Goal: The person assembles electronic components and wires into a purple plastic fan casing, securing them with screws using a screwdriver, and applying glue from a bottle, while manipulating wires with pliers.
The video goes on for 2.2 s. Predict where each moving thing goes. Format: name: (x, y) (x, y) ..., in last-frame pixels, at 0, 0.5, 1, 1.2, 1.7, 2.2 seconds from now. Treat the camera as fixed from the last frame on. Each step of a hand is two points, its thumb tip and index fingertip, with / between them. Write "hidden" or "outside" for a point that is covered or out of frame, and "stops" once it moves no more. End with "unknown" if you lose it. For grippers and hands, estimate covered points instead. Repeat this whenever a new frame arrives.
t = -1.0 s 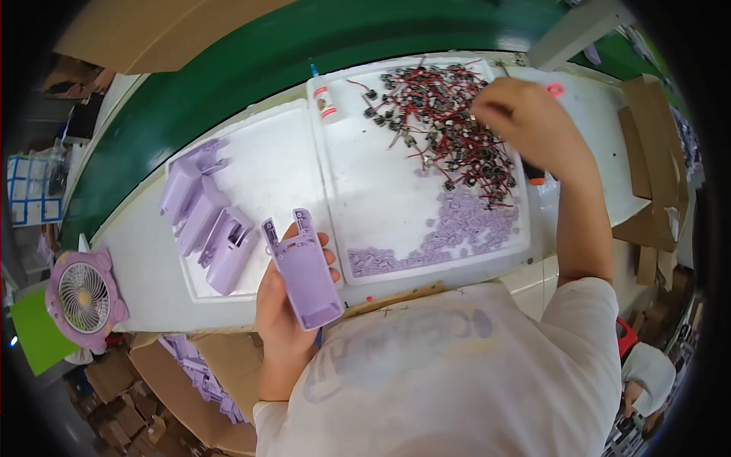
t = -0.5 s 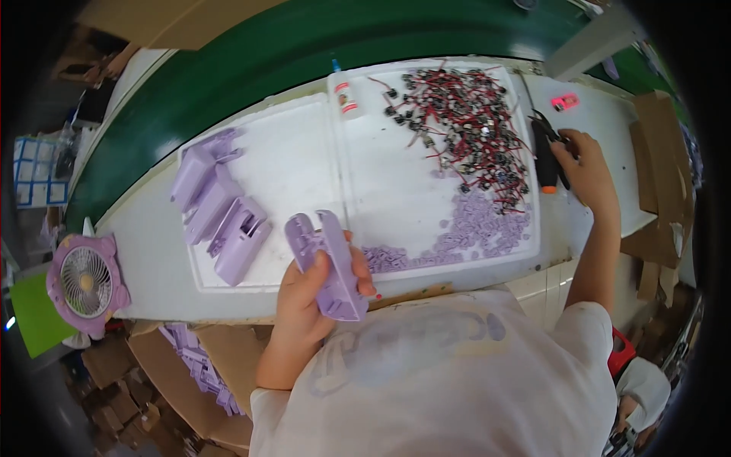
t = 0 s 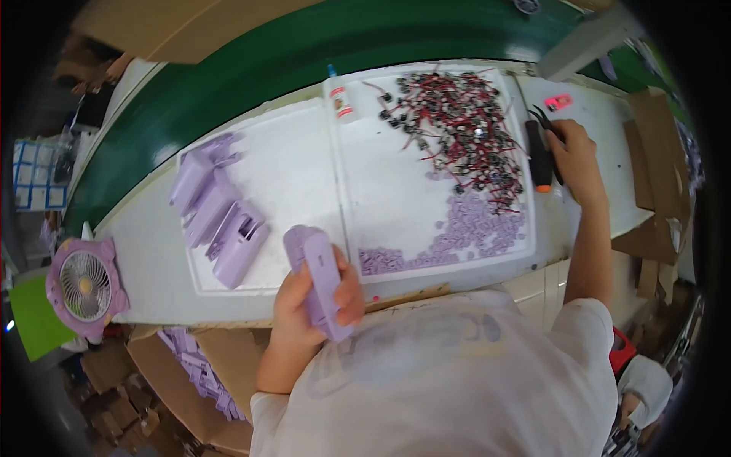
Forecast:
purple plastic fan casing: (320, 282) (323, 282) (320, 278) (317, 281) (304, 283) (303, 283)
screwdriver with black and orange handle: (532, 127) (529, 129) (442, 242) (435, 254) (424, 262) (418, 278)
left hand: (298, 261)/(341, 261) (302, 263)/(340, 262) (291, 259)/(344, 255) (293, 263)/(342, 254) (274, 279)/(327, 254) (294, 282)/(325, 258)
right hand: (551, 135)/(553, 126) (533, 142)/(544, 147) (501, 259)/(481, 220) (493, 270)/(471, 232) (478, 283)/(456, 244) (470, 301)/(437, 259)

